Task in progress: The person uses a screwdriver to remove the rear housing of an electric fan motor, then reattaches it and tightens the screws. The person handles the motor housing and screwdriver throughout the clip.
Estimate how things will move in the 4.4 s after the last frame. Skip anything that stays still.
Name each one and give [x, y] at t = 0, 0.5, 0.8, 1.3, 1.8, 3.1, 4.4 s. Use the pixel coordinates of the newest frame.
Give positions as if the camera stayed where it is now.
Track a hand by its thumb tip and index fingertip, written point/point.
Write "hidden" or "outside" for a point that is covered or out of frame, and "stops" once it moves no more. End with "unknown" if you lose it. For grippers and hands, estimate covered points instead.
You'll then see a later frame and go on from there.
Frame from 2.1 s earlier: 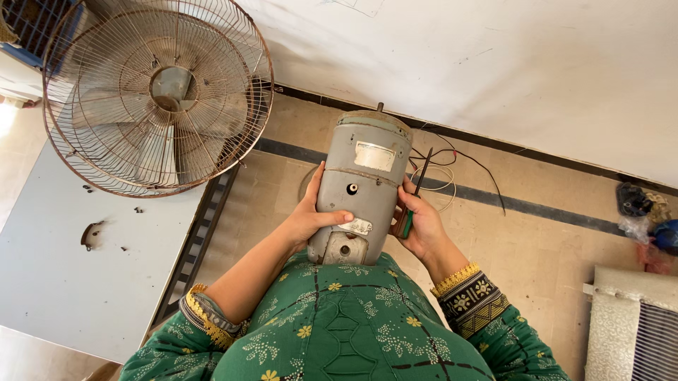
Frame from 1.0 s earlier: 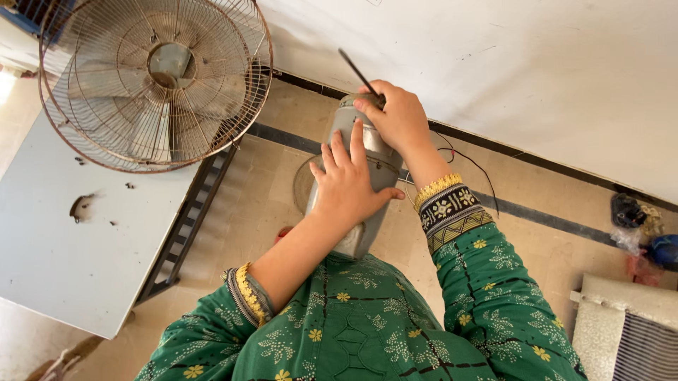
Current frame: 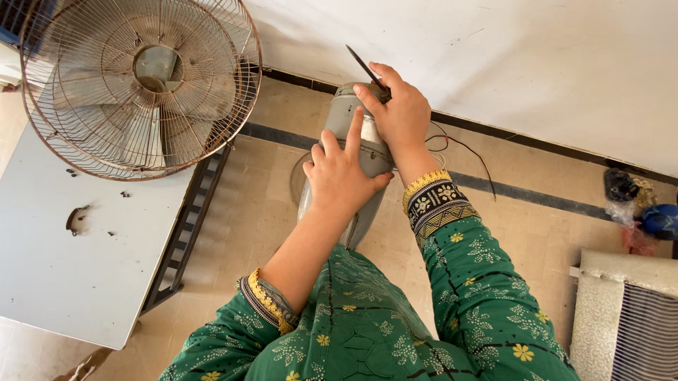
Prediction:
green-handled screwdriver: [381, 88] [384, 83] [378, 86] [372, 82] [377, 78] [382, 93] [384, 196]
left hand: [386, 182]/[358, 110] [383, 186]/[372, 121] [380, 189]/[366, 124] [370, 188]/[314, 121] [367, 193]/[324, 128] [321, 140]/[323, 142] [331, 195]/[301, 158]
right hand: [355, 86]/[372, 67] [358, 85]/[376, 77] [355, 87]/[373, 84] [360, 76]/[375, 88] [361, 70]/[376, 83] [371, 85]/[381, 97] [380, 181]/[384, 169]

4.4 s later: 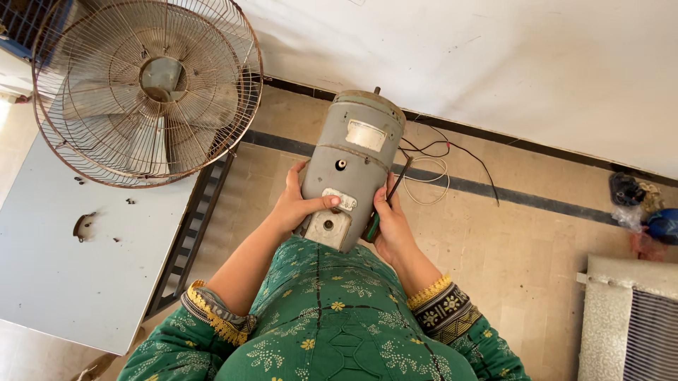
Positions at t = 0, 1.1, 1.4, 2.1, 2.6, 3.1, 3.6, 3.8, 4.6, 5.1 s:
green-handled screwdriver: [388, 200] [388, 217] [393, 222] [422, 221] [414, 221] [424, 181] [421, 142] [420, 127] [436, 188] [420, 209]
grey fan motor with label: [364, 129] [372, 144] [372, 144] [372, 144] [372, 144] [372, 144] [372, 144] [372, 146] [369, 155] [366, 157]
grey rear motor housing: [339, 197] [340, 213] [346, 216] [371, 241] [373, 244] [433, 180] stops
left hand: [335, 199]/[305, 164] [335, 231]/[306, 159] [339, 240]/[310, 164] [355, 267]/[329, 203] [358, 273]/[336, 209] [316, 152]/[308, 116] [319, 166]/[310, 131] [332, 189]/[322, 149] [337, 198]/[317, 160] [342, 193]/[318, 157]
right hand: [383, 185]/[387, 173] [377, 211]/[388, 186] [380, 217]/[387, 190] [413, 213]/[405, 197] [397, 221]/[394, 203] [406, 178]/[415, 161] [404, 140]/[402, 128] [399, 127]/[395, 115] [426, 193]/[442, 169] [419, 219]/[425, 208]

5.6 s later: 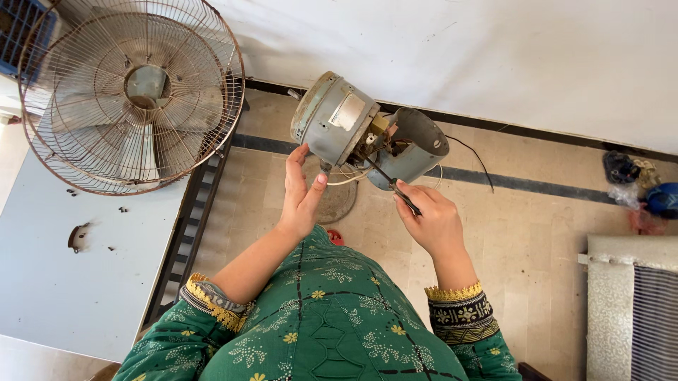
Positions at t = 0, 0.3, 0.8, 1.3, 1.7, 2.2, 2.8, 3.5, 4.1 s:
green-handled screwdriver: [394, 186] [394, 183] [388, 183] [390, 189] [401, 181] [412, 180] [419, 171] [417, 165] [418, 163]
grey fan motor with label: [335, 117] [337, 118] [339, 120] [335, 119] [336, 118] [338, 120] [346, 123] stops
left hand: [323, 175]/[306, 146] [326, 177]/[312, 151] stops
right hand: [398, 198]/[402, 184] [393, 195]/[399, 181] [389, 197]/[394, 182] [393, 200]/[397, 187] [405, 192]/[412, 178] [419, 186]/[424, 174] [423, 175]/[428, 165] [421, 168]/[426, 160] [421, 169]/[425, 160]

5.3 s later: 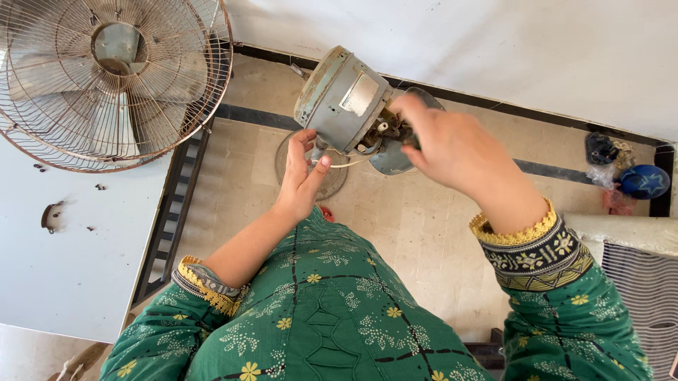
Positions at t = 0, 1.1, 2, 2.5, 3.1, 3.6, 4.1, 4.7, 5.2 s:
green-handled screwdriver: [408, 138] [419, 132] [399, 139] [393, 130] [396, 133] [386, 132] [430, 143] [409, 145] [409, 146]
right hand: [403, 150]/[402, 107] [421, 125]/[448, 87] [397, 156]/[393, 112] [390, 132]/[390, 97] [414, 136]/[387, 109] [393, 133]/[382, 102] [431, 152]/[458, 101] [416, 160]/[416, 116] [420, 159]/[415, 111]

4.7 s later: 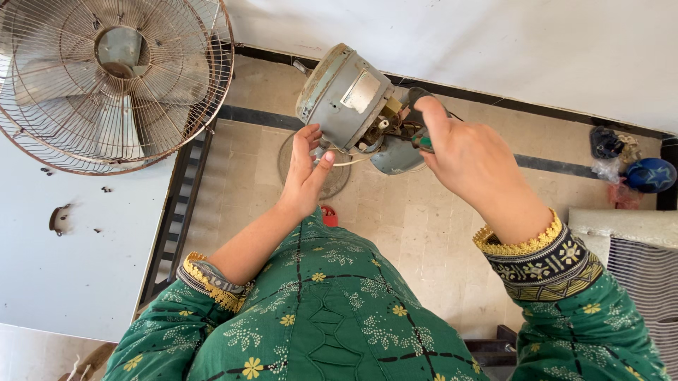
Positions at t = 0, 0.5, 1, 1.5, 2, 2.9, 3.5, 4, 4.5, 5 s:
green-handled screwdriver: hidden hidden [401, 132] [404, 130] [469, 134] hidden outside outside outside [73, 235]
grey fan motor with label: [344, 96] [346, 98] [345, 100] [342, 100] [347, 94] [309, 90] stops
left hand: [330, 153]/[315, 125] [328, 152]/[314, 124] [330, 153]/[314, 125] [328, 153]/[313, 126] [319, 150]/[303, 125] [260, 163]/[235, 129] [125, 187]/[91, 149] [124, 194]/[92, 166] [131, 223]/[102, 210] [139, 250]/[121, 237]
right hand: [423, 154]/[423, 109] [428, 153]/[422, 104] [428, 146]/[398, 118] [410, 122]/[429, 77] [469, 153]/[509, 117] [346, 152]/[388, 126] [151, 175]/[178, 157] [144, 194]/[160, 178] [158, 230]/[168, 189] [165, 220]/[176, 182]

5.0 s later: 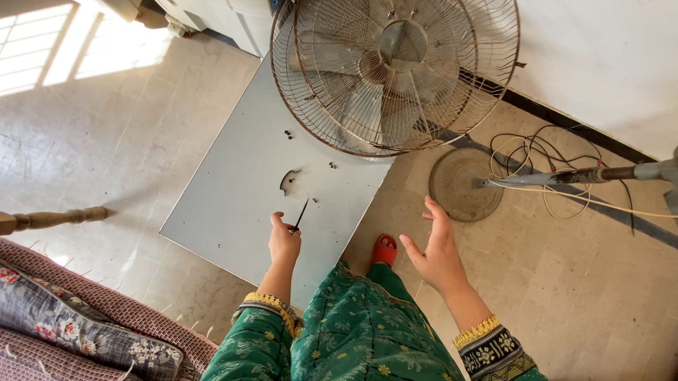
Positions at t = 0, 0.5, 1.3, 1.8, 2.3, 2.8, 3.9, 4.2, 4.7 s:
green-handled screwdriver: [296, 226] [294, 208] [235, 293] stops
grey rear motor housing: outside outside outside outside outside outside outside outside [677, 301]
left hand: [297, 233]/[281, 215] [295, 225]/[289, 206] [344, 242]/[330, 218] [386, 236]/[372, 200] [487, 278]/[497, 231] outside outside outside outside
right hand: [403, 240]/[428, 200] [420, 233]/[443, 197] [441, 231]/[469, 192] [513, 307]/[566, 270] [663, 367]/outside outside outside outside outside

